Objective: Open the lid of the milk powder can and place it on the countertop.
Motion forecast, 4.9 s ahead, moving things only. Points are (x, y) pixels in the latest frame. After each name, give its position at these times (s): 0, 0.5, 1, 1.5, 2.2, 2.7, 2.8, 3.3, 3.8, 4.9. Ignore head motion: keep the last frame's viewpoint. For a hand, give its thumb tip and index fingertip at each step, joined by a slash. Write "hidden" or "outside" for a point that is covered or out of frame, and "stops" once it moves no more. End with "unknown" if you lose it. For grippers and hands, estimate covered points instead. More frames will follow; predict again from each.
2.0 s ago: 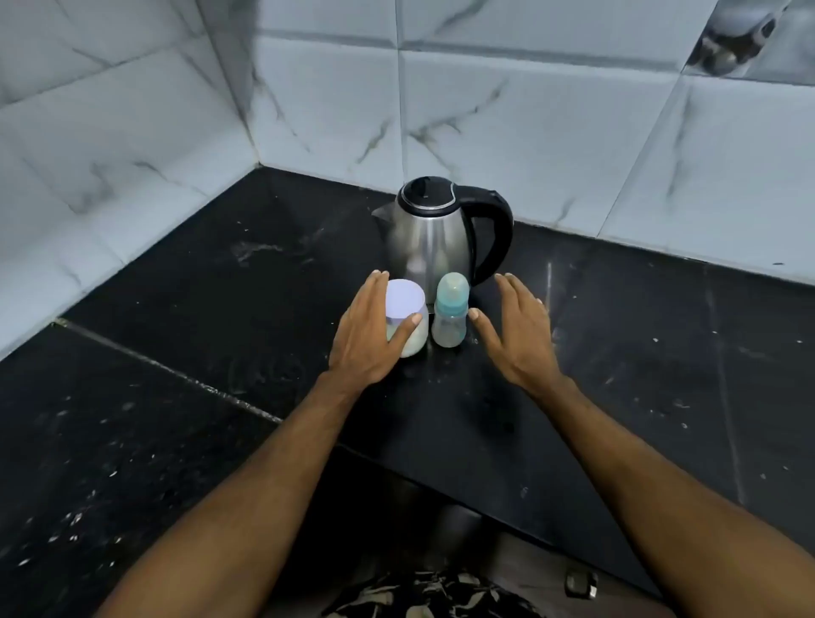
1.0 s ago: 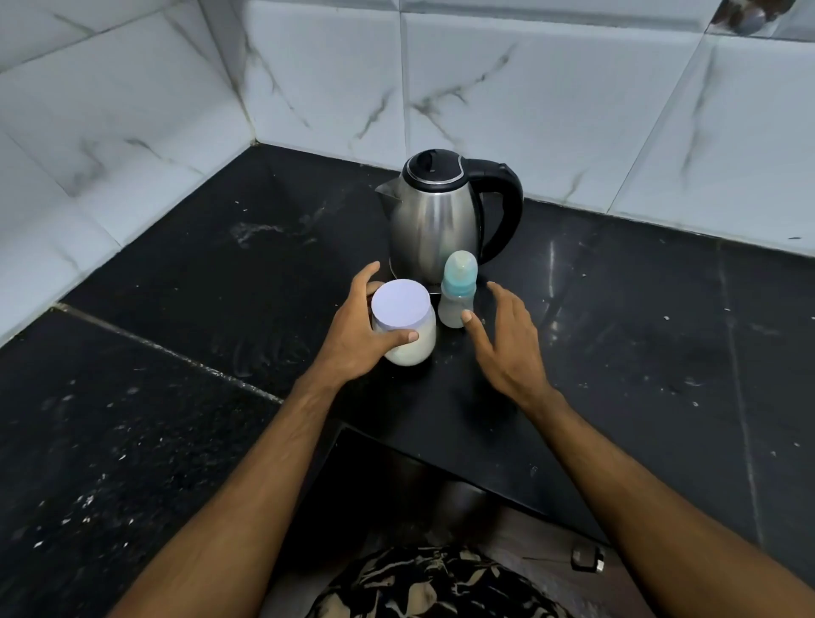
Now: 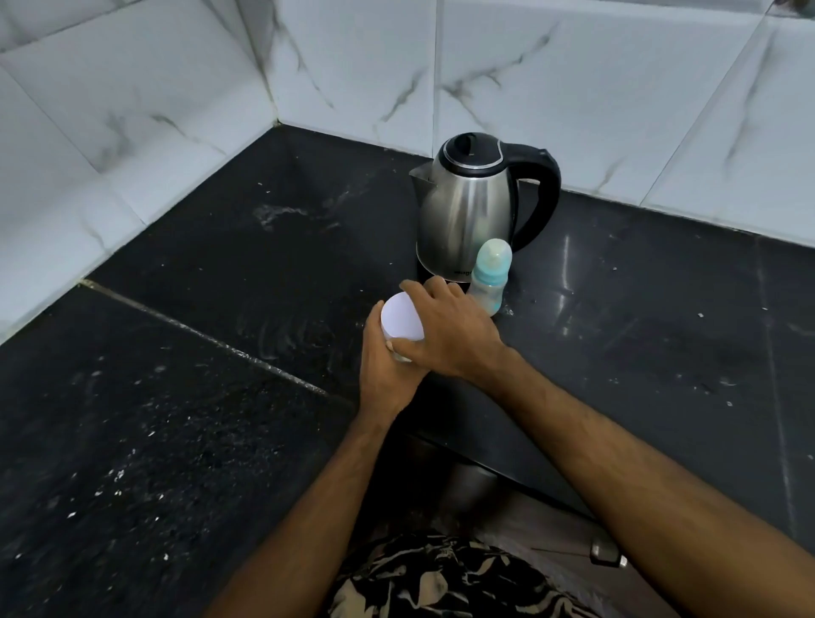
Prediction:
left hand: (447, 350)/(391, 306) (431, 359)/(399, 302) (435, 361)/(401, 302) (434, 361)/(398, 301) (435, 356)/(401, 300) (434, 358)/(396, 301) stops
right hand: (387, 341)/(402, 277) (378, 341)/(409, 300) (400, 347)/(388, 285) (388, 347)/(392, 279) (385, 345)/(391, 279) (380, 350)/(393, 275) (381, 345)/(401, 283) (388, 345)/(387, 290) (393, 355)/(381, 293) (386, 341)/(394, 286)

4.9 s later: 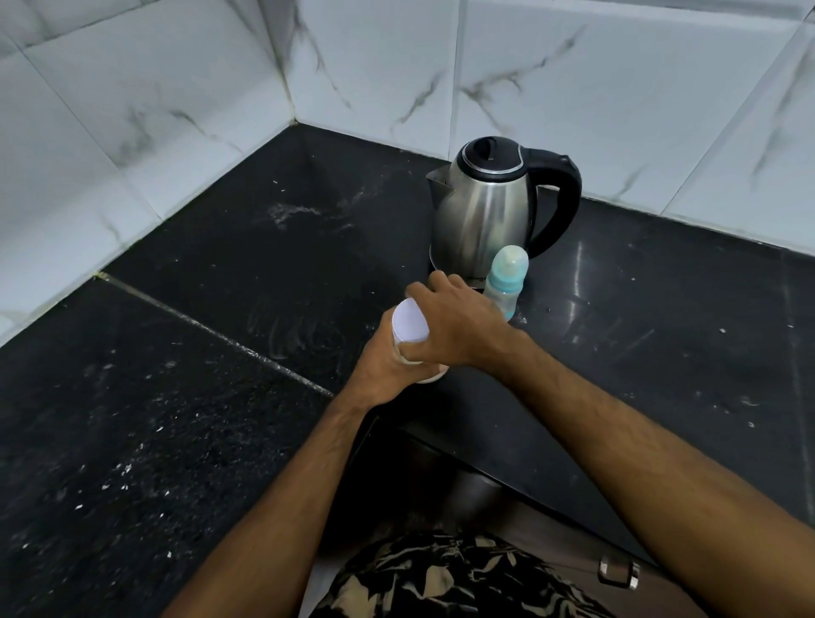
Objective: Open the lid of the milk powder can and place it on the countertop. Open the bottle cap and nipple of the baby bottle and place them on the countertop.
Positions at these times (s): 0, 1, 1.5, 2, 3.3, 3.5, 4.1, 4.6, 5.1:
lavender jar lid: (413, 321) (459, 293) (473, 405) (473, 412) (482, 417) stops
translucent baby bottle body: (500, 303) (500, 303) (500, 303) (500, 303) (529, 327) (537, 342) (543, 349) stops
clear dome bottle cap: (509, 262) (509, 262) (509, 262) (509, 262) (550, 286) (560, 305) (570, 315) (673, 267) (714, 369)
bottle nipple with teal ring: (506, 279) (506, 279) (506, 279) (506, 279) (544, 298) (552, 316) (551, 330) (550, 326) (545, 324)
left hand: (443, 370)/(408, 306) (443, 368)/(418, 309) (446, 369)/(415, 309) (448, 373)/(417, 310) (541, 329)/(522, 269) (563, 360)/(542, 302) (574, 357)/(557, 315) (572, 359)/(553, 323) (569, 358)/(549, 324)
right hand: (397, 346)/(407, 290) (439, 306)/(458, 260) (460, 434)/(490, 392) (461, 449)/(481, 391) (527, 308)/(543, 264) (537, 327)/(552, 282) (543, 328)/(561, 289) (646, 273)/(674, 244) (691, 369)/(721, 347)

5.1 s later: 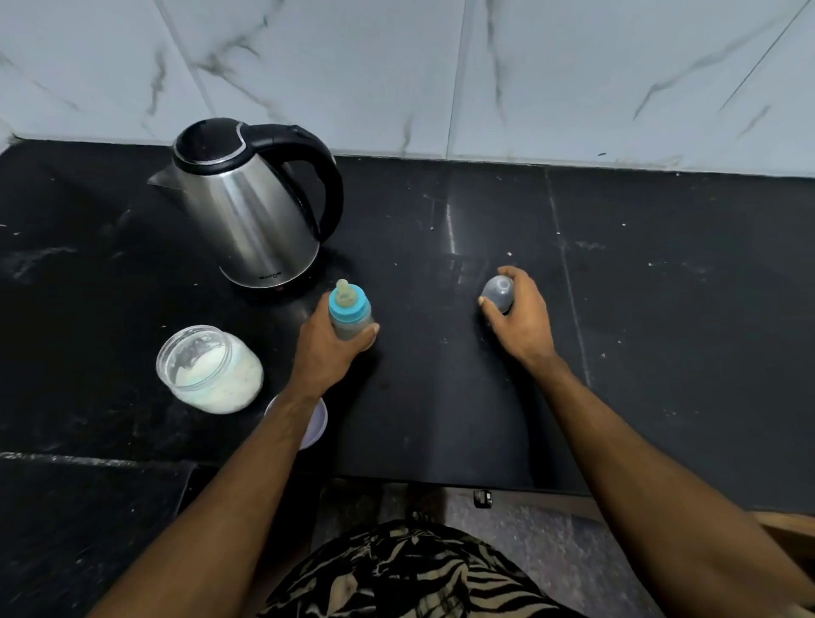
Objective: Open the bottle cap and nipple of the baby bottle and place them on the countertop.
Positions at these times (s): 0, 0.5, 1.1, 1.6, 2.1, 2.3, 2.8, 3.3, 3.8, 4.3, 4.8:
translucent baby bottle body: (353, 329) (354, 328) (346, 334) (343, 342) (339, 345) (342, 344) (341, 345) (340, 346) (340, 346) (338, 346) (342, 331)
bottle nipple with teal ring: (348, 302) (347, 301) (342, 303) (336, 310) (335, 312) (335, 315) (334, 317) (335, 314) (335, 312) (334, 314) (397, 284)
left hand: (376, 329)/(351, 300) (376, 329)/(351, 298) (359, 325)/(351, 301) (365, 341)/(348, 304) (365, 347)/(351, 310) (365, 348)/(354, 308) (364, 349)/(350, 317) stops
right hand: (482, 300)/(501, 272) (459, 286)/(489, 253) (319, 321)/(335, 288) (318, 335)/(326, 299) (316, 336)/(325, 279) (331, 344)/(313, 273) (319, 344)/(314, 265) (317, 330)/(322, 272) (314, 334)/(323, 282) (316, 341)/(311, 279) (382, 305)/(384, 264)

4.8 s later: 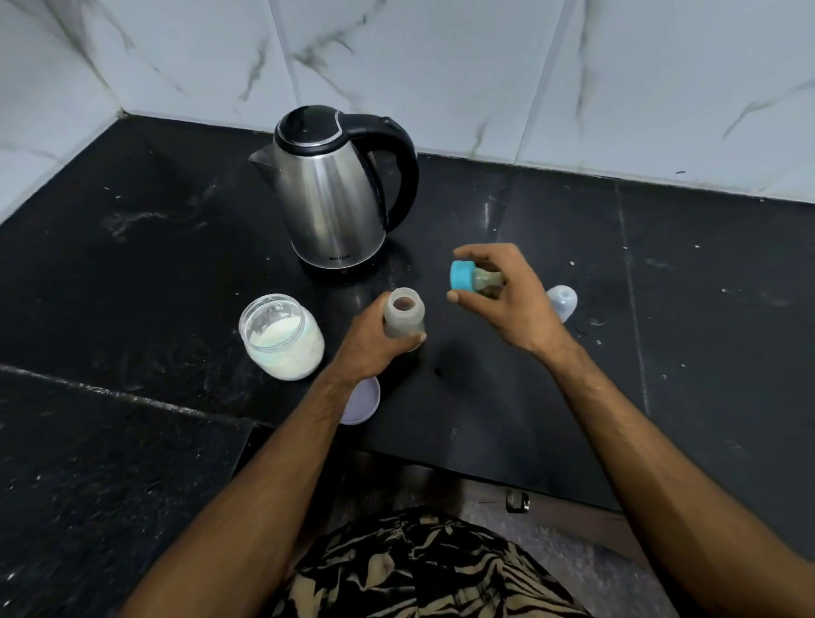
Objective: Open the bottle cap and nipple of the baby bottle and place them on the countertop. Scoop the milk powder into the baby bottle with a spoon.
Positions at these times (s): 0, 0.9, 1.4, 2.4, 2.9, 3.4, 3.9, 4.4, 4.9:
clear jar of milk powder: (281, 338) (281, 338) (281, 338) (281, 338) (279, 339) (283, 345) (279, 345) (274, 352) (273, 353)
translucent baby bottle body: (405, 317) (412, 320) (416, 322) (380, 316) stops
bottle nipple with teal ring: (469, 276) (526, 341) (524, 344) (511, 343) stops
small pale green scoop: hidden hidden hidden hidden hidden hidden (268, 345) (257, 346) (252, 356)
left hand: (423, 340)/(411, 303) (427, 340)/(409, 305) (436, 342)/(410, 302) (267, 369)/(237, 360) (305, 368)/(274, 306) (310, 376)/(271, 308) (306, 376)/(265, 313) (307, 374)/(262, 318) (308, 378)/(257, 321)
right hand: (451, 296)/(458, 256) (517, 360)/(516, 317) (512, 371)/(518, 317) (310, 341)/(313, 330) (284, 331)/(272, 326) (296, 338)/(301, 333) (278, 326)/(272, 325) (274, 324)/(274, 327) (268, 346)/(268, 349)

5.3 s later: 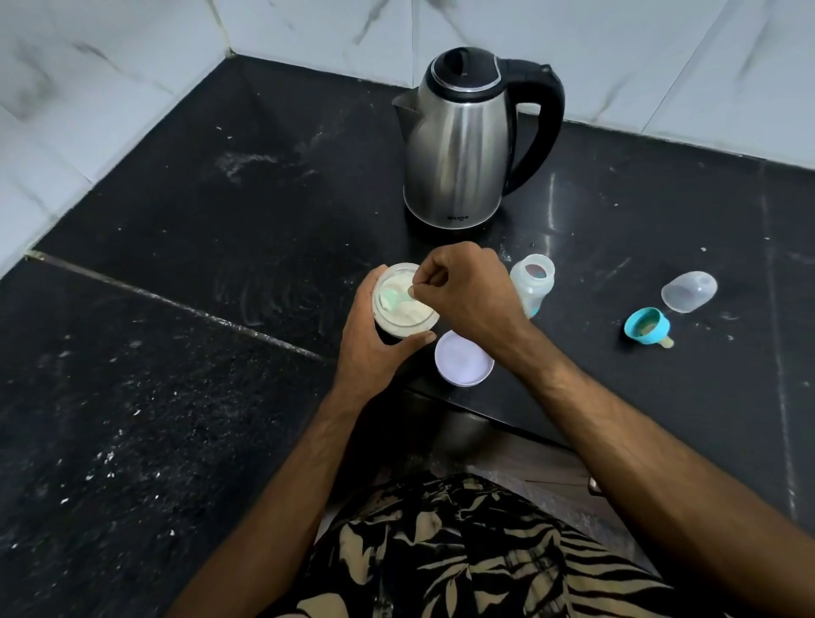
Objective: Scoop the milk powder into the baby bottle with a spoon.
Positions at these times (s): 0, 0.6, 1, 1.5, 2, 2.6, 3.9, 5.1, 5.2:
small pale green scoop: (396, 298) (397, 298) (395, 301) (401, 292) (403, 287) (410, 269) (565, 227) (552, 272) (543, 272)
left hand: (434, 330)/(385, 270) (431, 332)/(385, 270) (431, 333)/(385, 269) (432, 331)/(387, 267) (432, 331)/(388, 266) (430, 322)/(401, 259) (547, 297)/(502, 241) (551, 307)/(531, 264) (548, 306)/(527, 266)
right hand: (418, 289)/(419, 290) (419, 291)/(422, 291) (415, 296)/(422, 294) (420, 291)/(425, 289) (424, 281)/(430, 279) (439, 264)/(443, 263) (597, 232)/(601, 230) (577, 261)/(561, 260) (559, 270)/(542, 261)

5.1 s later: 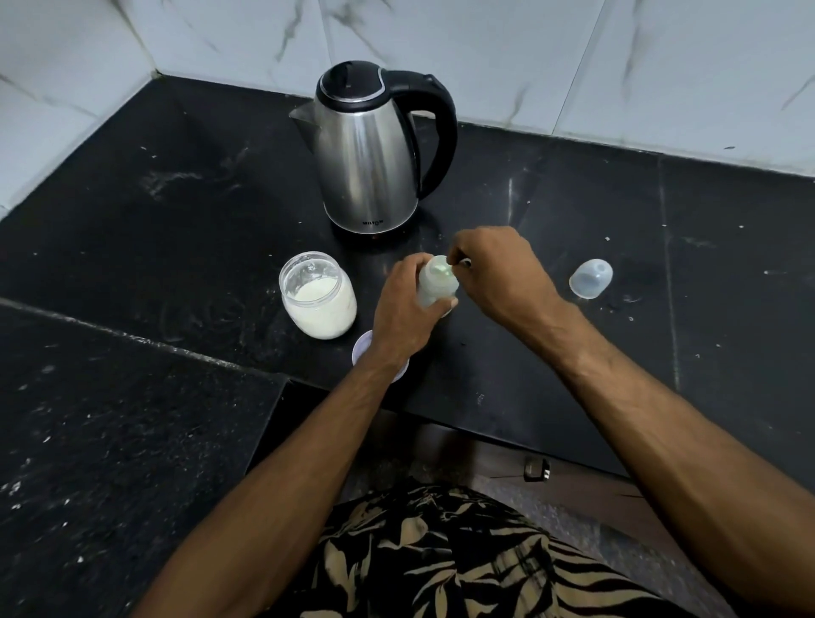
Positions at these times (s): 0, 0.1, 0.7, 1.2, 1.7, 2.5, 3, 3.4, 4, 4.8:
right hand: (466, 256)/(453, 256) (452, 265)/(438, 258) (442, 266)/(431, 262) (448, 268)/(445, 257) (448, 267)/(447, 259) (451, 272)/(447, 266) (448, 268)/(446, 260) (446, 268)/(445, 260) (447, 256)/(447, 251) (459, 254)/(460, 248)

